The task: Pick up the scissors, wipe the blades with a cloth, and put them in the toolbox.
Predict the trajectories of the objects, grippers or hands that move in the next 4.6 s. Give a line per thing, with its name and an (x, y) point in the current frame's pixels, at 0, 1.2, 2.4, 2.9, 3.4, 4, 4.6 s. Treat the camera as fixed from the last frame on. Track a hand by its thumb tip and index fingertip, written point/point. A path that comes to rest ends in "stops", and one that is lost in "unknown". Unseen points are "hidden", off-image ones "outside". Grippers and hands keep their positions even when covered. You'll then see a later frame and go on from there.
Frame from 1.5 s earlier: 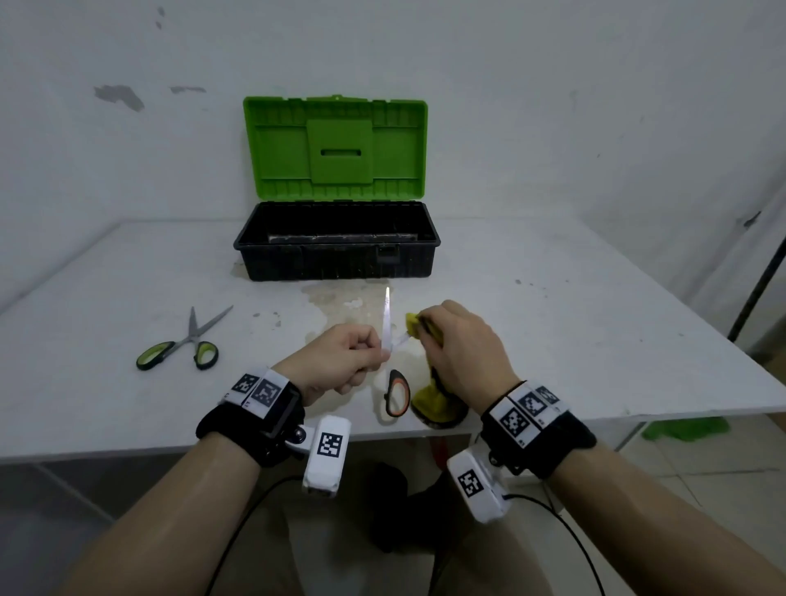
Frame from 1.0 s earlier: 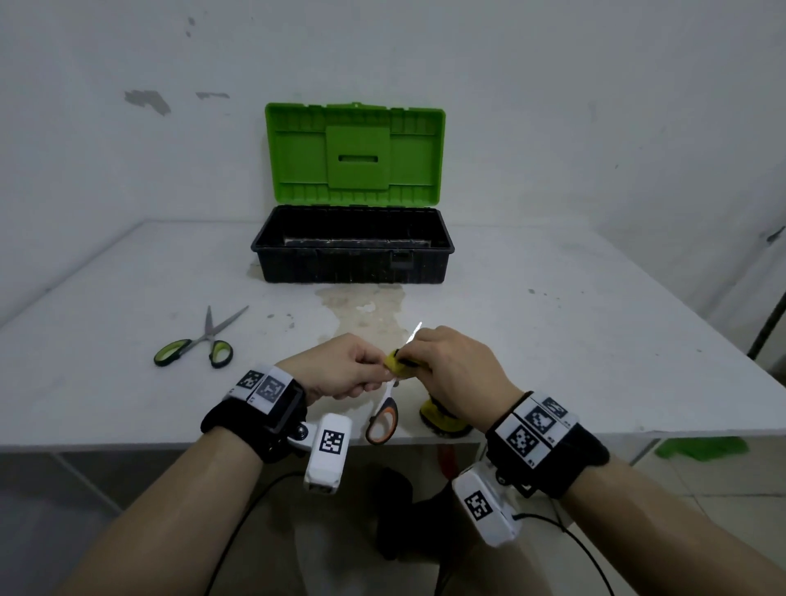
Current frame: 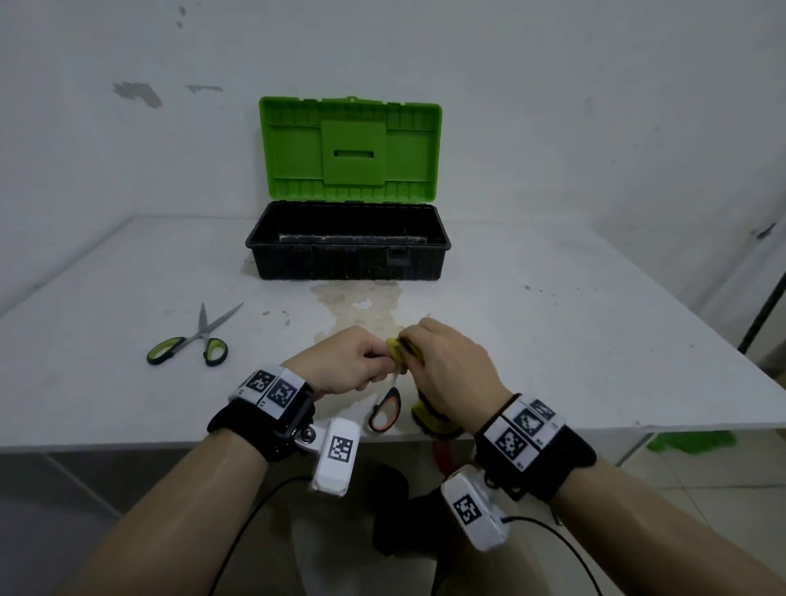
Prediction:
scissors with orange and black handles: (395, 379) (396, 372) (392, 362) (392, 340) (389, 331) (385, 329) (407, 318)
yellow cloth: (425, 399) (442, 390) (424, 417) (425, 415) (422, 412) (416, 408) (482, 358)
left hand: (397, 363)/(399, 382) (387, 385)/(390, 379) (391, 352)/(377, 369) (386, 331)/(381, 350) (383, 324)/(377, 340) (375, 321)/(375, 339) (398, 311)/(400, 328)
right hand: (397, 344)/(406, 351) (418, 339)/(427, 340) (401, 378)/(398, 381) (410, 365)/(405, 369) (397, 346)/(396, 350) (389, 358)/(388, 361) (474, 301)/(478, 300)

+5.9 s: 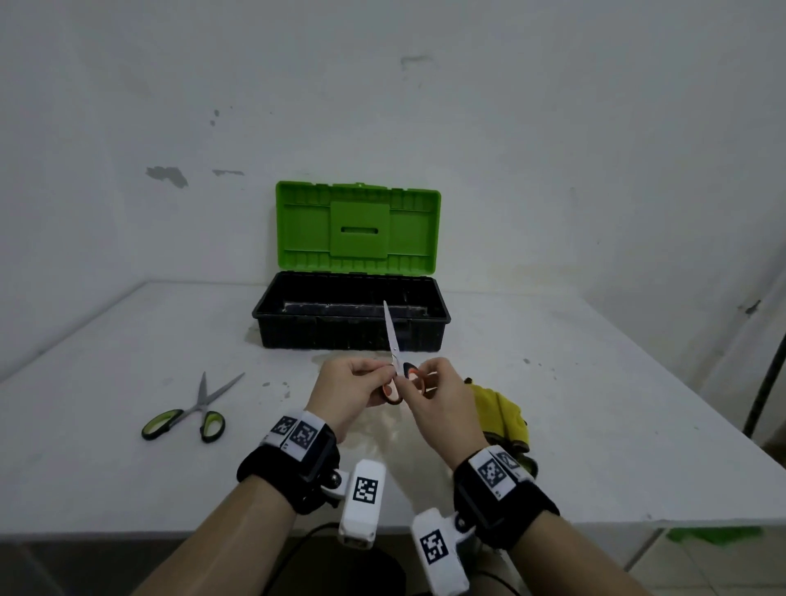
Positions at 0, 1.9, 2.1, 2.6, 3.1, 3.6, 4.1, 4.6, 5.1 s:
scissors with green and black handles: (200, 407) (200, 407) (200, 407) (200, 407) (197, 411) (207, 401) (362, 425) (392, 427) (389, 426)
yellow cloth: (501, 420) (501, 420) (501, 420) (501, 420) (450, 412) (417, 425) (430, 456) (439, 462) (427, 465)
left hand: (391, 370)/(394, 368) (262, 299)/(272, 300) (259, 312)/(254, 308) (261, 393)/(254, 381) (197, 411)/(189, 422) (199, 398)/(198, 402) (361, 420)/(354, 437) (393, 424)/(386, 435) (391, 424)/(385, 437)
right hand: (397, 377)/(416, 379) (342, 300)/(350, 305) (358, 299)/(364, 305) (462, 412)/(475, 398) (458, 388)/(460, 388) (402, 379)/(408, 371) (406, 401)/(406, 385) (411, 402)/(409, 395) (403, 416)/(400, 403)

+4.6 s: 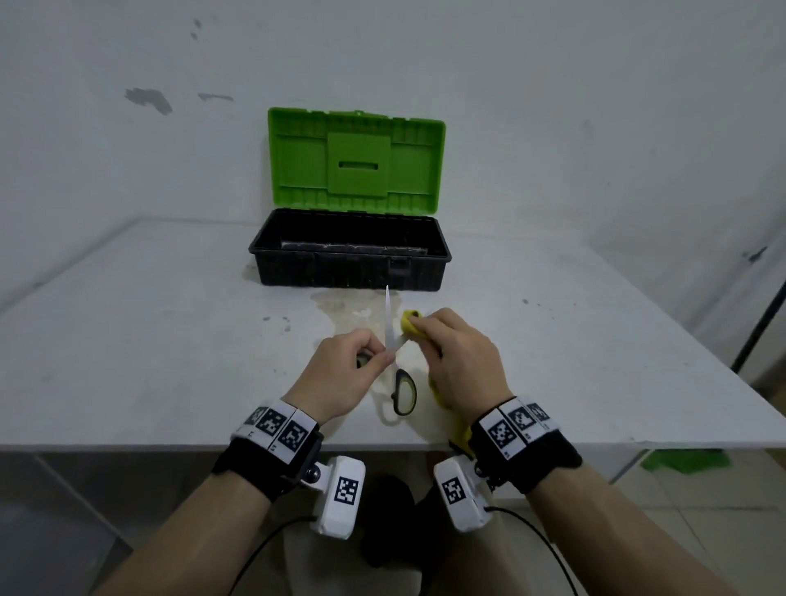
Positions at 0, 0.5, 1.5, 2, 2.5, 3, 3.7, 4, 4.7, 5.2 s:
scissors with green and black handles: (392, 351) (389, 350) (389, 344) (388, 349) (387, 352) (377, 365) (369, 380) (378, 379) (373, 368) (377, 366)
yellow cloth: (437, 381) (425, 383) (424, 394) (420, 406) (421, 392) (458, 370) (404, 410) (434, 385) (419, 413) (425, 407)
left hand: (392, 352)/(385, 362) (391, 352)/(385, 364) (389, 346)/(382, 355) (383, 351)/(377, 364) (382, 353)/(376, 367) (374, 367)/(365, 378) (369, 377)/(366, 390) (376, 378)/(371, 390) (373, 367)/(367, 381) (372, 366)/(373, 384)
right hand: (410, 331)/(408, 325) (403, 343)/(400, 332) (399, 337)/(400, 334) (388, 353)/(388, 342) (399, 347)/(400, 339) (448, 308)/(444, 307) (380, 377)/(372, 369) (410, 315)/(408, 314) (387, 347)/(385, 346) (400, 333)/(398, 336)

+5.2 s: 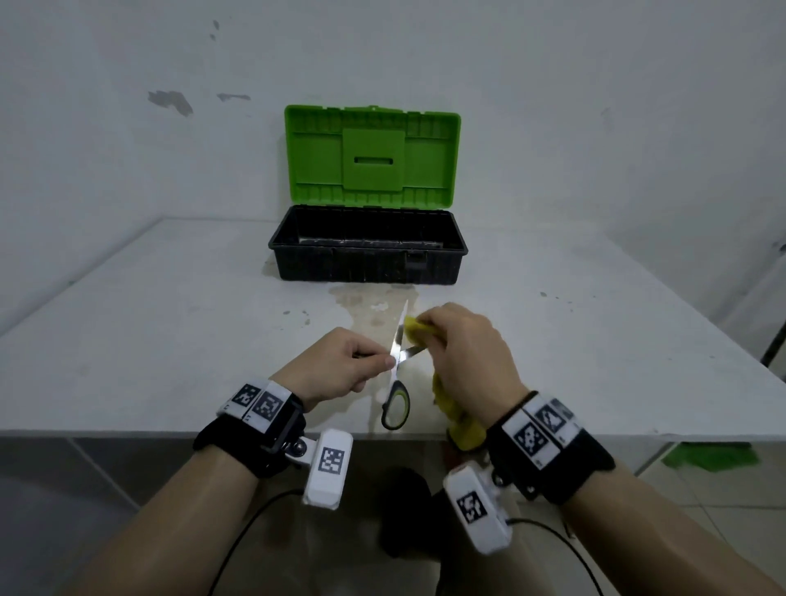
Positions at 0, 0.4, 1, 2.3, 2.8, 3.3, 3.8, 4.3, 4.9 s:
scissors with green and black handles: (397, 356) (412, 374) (404, 355) (408, 331) (406, 322) (410, 305) (398, 322) (384, 339) (402, 346)
yellow cloth: (447, 393) (450, 369) (445, 417) (438, 411) (425, 409) (431, 393) (431, 411) (461, 392) (470, 366)
left hand: (391, 357)/(392, 374) (408, 372)/(404, 386) (395, 351)/(393, 369) (387, 335)/(392, 353) (383, 327)/(391, 349) (393, 324)/(403, 327) (396, 332)/(403, 331) (386, 337)/(384, 345) (398, 349)/(397, 356)
right hand: (419, 325)/(416, 327) (434, 298)/(430, 306) (404, 351)/(401, 352) (399, 340)/(403, 343) (393, 347)/(393, 349) (416, 315)/(414, 313) (408, 335)/(400, 325) (431, 323)/(427, 312) (449, 295)/(450, 294)

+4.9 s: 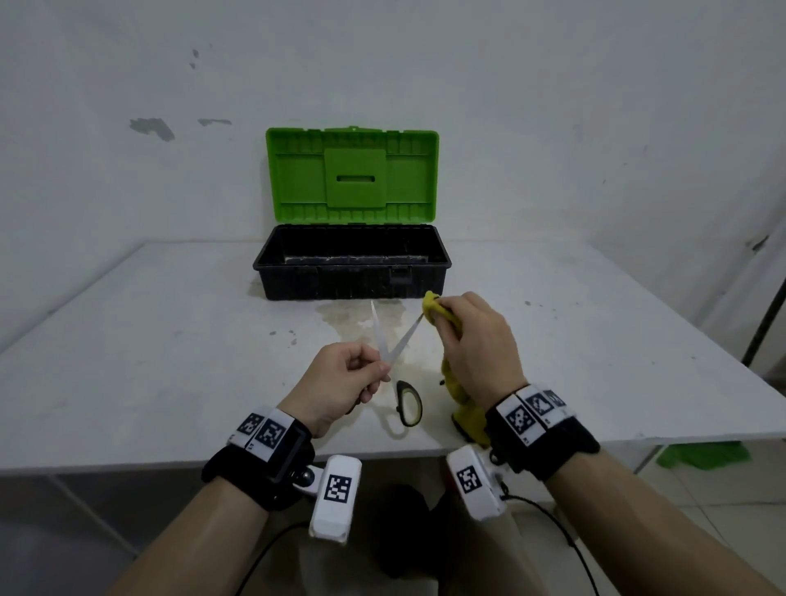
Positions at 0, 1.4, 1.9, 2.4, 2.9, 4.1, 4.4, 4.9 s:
scissors with green and black handles: (388, 362) (383, 365) (379, 367) (377, 375) (380, 392) (395, 392) stops
yellow cloth: (456, 380) (456, 387) (458, 389) (467, 388) (438, 424) (444, 419) (444, 433) (445, 406)
left hand: (384, 366)/(384, 373) (380, 368)/(378, 373) (377, 371)/(377, 377) (372, 377)/(374, 385) (374, 397)/(377, 395) (389, 396)/(390, 395) (383, 385)/(386, 387) (387, 392)/(388, 396)
right hand: (432, 310)/(433, 309) (429, 313)/(430, 314) (436, 313)/(438, 320) (445, 314)/(446, 317) (389, 388)/(381, 381) (413, 345)/(411, 353) (400, 362)/(395, 365) (422, 325)/(427, 340)

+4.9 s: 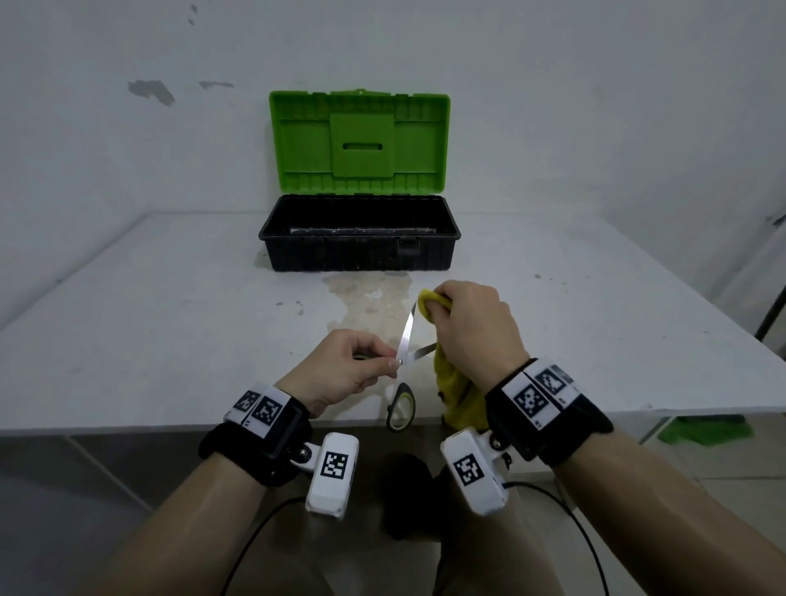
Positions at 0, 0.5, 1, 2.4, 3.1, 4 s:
scissors with green and black handles: (400, 362) (408, 354) (412, 349) (395, 340) (390, 345) (397, 321)
yellow cloth: (453, 375) (452, 371) (442, 383) (432, 412) (431, 409) (437, 383)
left hand: (395, 361)/(395, 365) (403, 354)/(404, 356) (406, 350)/(408, 353) (380, 319)/(379, 351) (368, 320)/(376, 323) (389, 316)/(399, 332)
right hand: (431, 294)/(435, 309) (431, 303)/(436, 326) (416, 309)/(420, 327) (388, 351)/(393, 352) (392, 338)/(400, 346) (398, 313)/(405, 324)

